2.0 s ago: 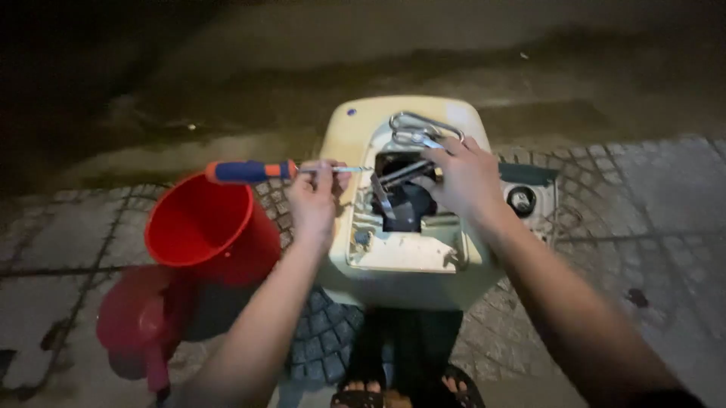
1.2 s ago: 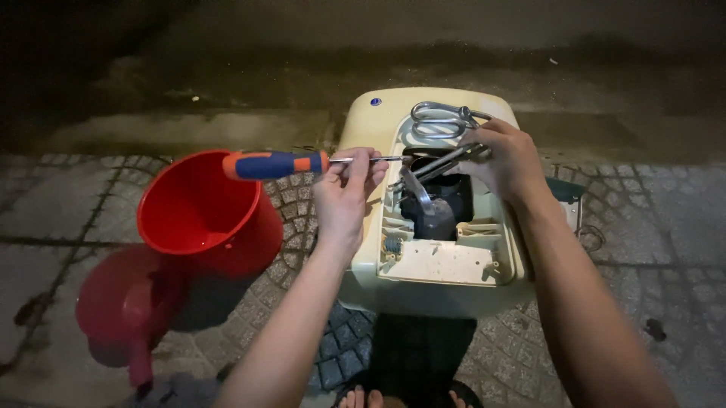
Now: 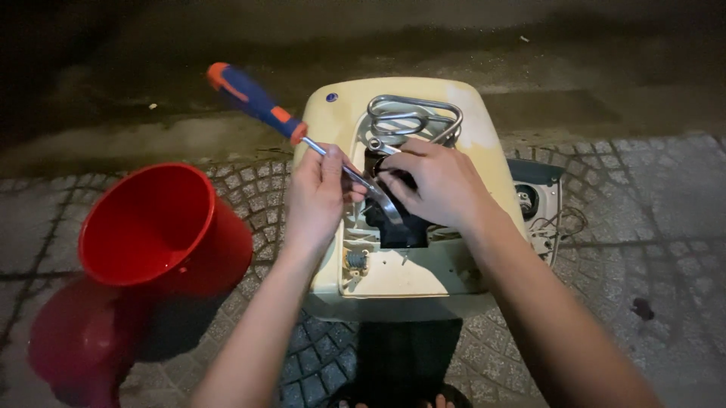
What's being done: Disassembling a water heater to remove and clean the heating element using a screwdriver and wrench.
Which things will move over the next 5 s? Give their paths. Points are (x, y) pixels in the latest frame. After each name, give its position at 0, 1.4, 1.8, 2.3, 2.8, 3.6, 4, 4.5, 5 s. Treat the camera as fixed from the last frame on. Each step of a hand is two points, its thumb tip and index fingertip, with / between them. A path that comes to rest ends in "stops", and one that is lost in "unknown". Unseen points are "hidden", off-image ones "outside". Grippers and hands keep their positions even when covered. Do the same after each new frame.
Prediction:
blue and orange screwdriver: (279, 117) (265, 132) (376, 97) (498, 161) (441, 240) (421, 271) (336, 221) (317, 214) (301, 220)
coiled metal heating element: (411, 130) (459, 127) (465, 124) (460, 116) (453, 129) (451, 131) (456, 137) (466, 138) (418, 151)
left hand: (327, 148)/(347, 164) (346, 154)/(337, 154) (404, 135)/(392, 129) (423, 160)/(434, 138) (418, 183)/(415, 186) (415, 206)/(409, 214) (397, 185)/(375, 188) (374, 180)/(372, 166) (374, 186)/(372, 157)
right hand: (390, 181)/(388, 171) (414, 159)/(432, 149) (415, 155)/(433, 143) (420, 159)/(445, 148) (430, 173)/(423, 146) (414, 171)/(426, 144) (472, 119)/(513, 130) (484, 124)/(484, 136) (437, 146)/(442, 143)

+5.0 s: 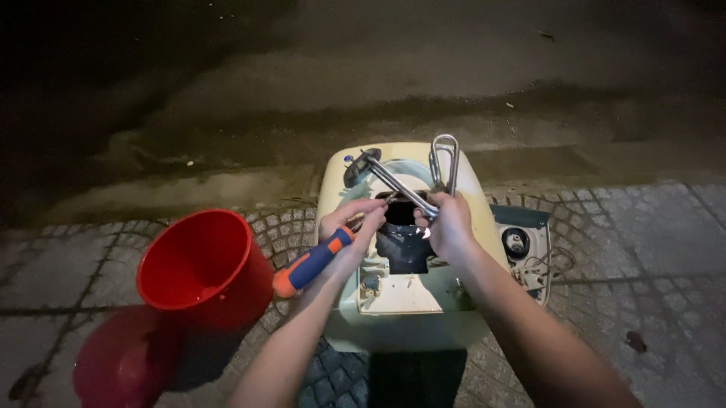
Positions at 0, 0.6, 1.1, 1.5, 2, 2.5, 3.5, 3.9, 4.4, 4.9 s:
blue and orange screwdriver: (329, 248) (318, 238) (335, 239) (343, 239) (343, 238) (340, 238) (334, 236) (329, 246) (330, 238) (325, 229)
coiled metal heating element: (417, 198) (412, 209) (406, 213) (404, 219) (401, 221) stops
left hand: (383, 222)/(382, 201) (369, 201)/(372, 193) (384, 209)/(385, 199) (380, 204)/(385, 194) (370, 207)/(376, 204) (364, 204)/(368, 203) (364, 204)/(364, 204) (345, 203)/(346, 202) (346, 202)/(348, 203) (358, 213)/(361, 210)
right hand: (432, 194)/(437, 192) (421, 207)/(426, 198) (421, 212)/(422, 201) stops

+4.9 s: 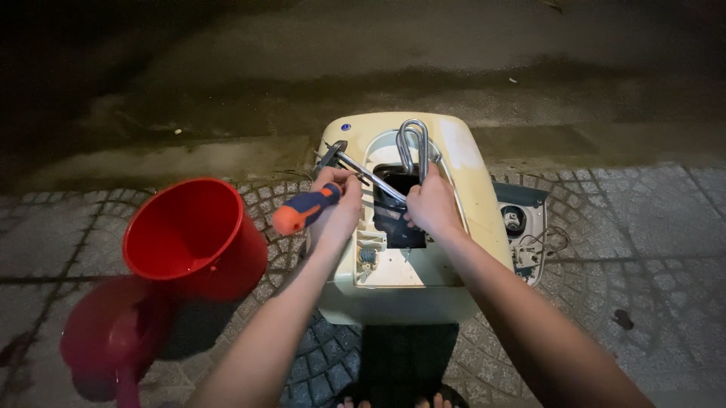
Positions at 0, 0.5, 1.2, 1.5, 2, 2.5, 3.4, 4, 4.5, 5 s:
blue and orange screwdriver: (320, 197) (314, 199) (309, 201) (302, 195) (304, 193) (311, 195) stops
left hand: (356, 181)/(359, 178) (350, 179)/(352, 175) (342, 178)/(346, 175) (344, 174)/(347, 174) (352, 175)/(357, 170) (343, 172)/(352, 169) (350, 177)/(357, 175) (344, 173)/(354, 174) (352, 176)/(358, 178) (355, 178)/(364, 178)
right hand: (419, 185)/(417, 173) (418, 185)/(418, 172) (416, 183)/(418, 170) (373, 189)/(421, 154) (389, 188)/(411, 150) (384, 197)/(409, 163) stops

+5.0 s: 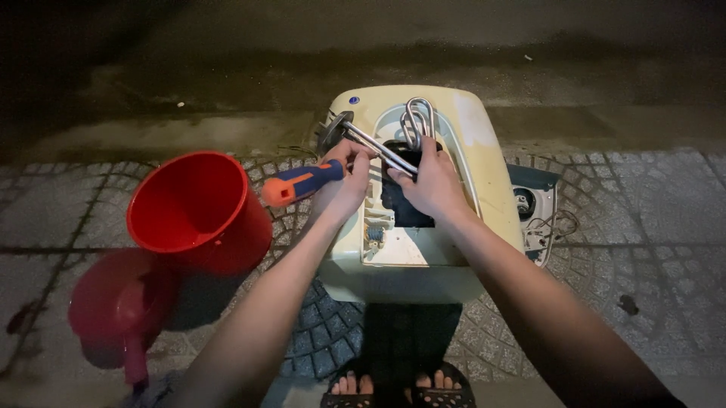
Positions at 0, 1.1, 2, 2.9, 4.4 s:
blue and orange screwdriver: (320, 173) (327, 176) (390, 155) (354, 145) (372, 144)
left hand: (363, 152)/(372, 152) (374, 158)/(378, 163) (403, 177)/(377, 204) (389, 169)/(374, 205) (403, 172)/(386, 192)

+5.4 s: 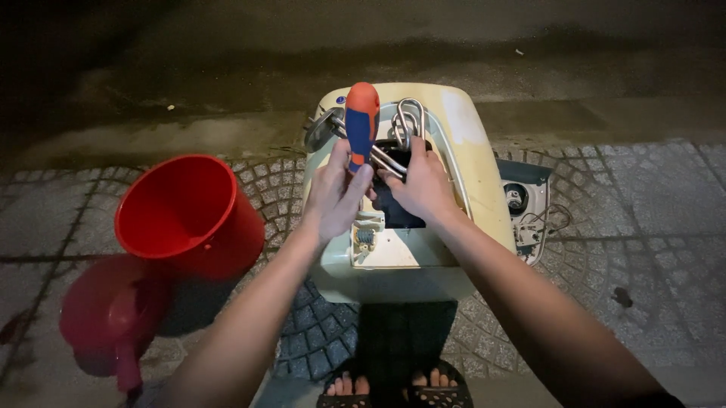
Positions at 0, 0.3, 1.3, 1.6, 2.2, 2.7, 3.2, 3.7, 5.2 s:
blue and orange screwdriver: (360, 145) (343, 148) (306, 192) (318, 198) (326, 198) (328, 198) (328, 196) (321, 207) (337, 201)
left hand: (367, 164)/(367, 161) (369, 161)/(361, 158) (349, 156)/(351, 162) (345, 162)/(349, 173) (355, 167)/(356, 181) (357, 170)/(355, 183) (353, 170)/(351, 185) (350, 172)/(354, 183) (360, 172)/(359, 175)

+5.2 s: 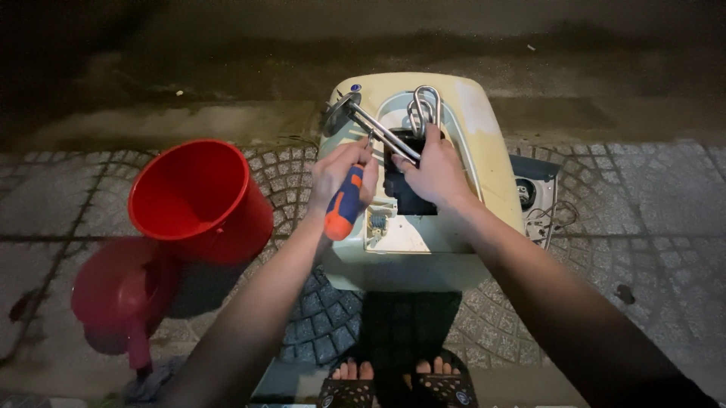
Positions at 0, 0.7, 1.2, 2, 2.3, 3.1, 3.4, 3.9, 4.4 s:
blue and orange screwdriver: (352, 187) (359, 186) (370, 181) (359, 173) (362, 174) (357, 172) (363, 179) (359, 180) (356, 176)
coiled metal heating element: (405, 146) (422, 132) (419, 137) (409, 139) stops
left hand: (376, 159)/(375, 162) (385, 156)/(382, 149) (395, 152)/(390, 155) (381, 144)/(376, 150) (384, 149)/(380, 151) (372, 143)/(371, 152) (389, 158)/(383, 162) (383, 159)/(380, 164) (378, 155)/(374, 158)
right hand: (397, 161)/(425, 130) (436, 147)/(449, 117) (414, 161)/(445, 134) (411, 158)/(418, 141) (411, 158)/(431, 155) stops

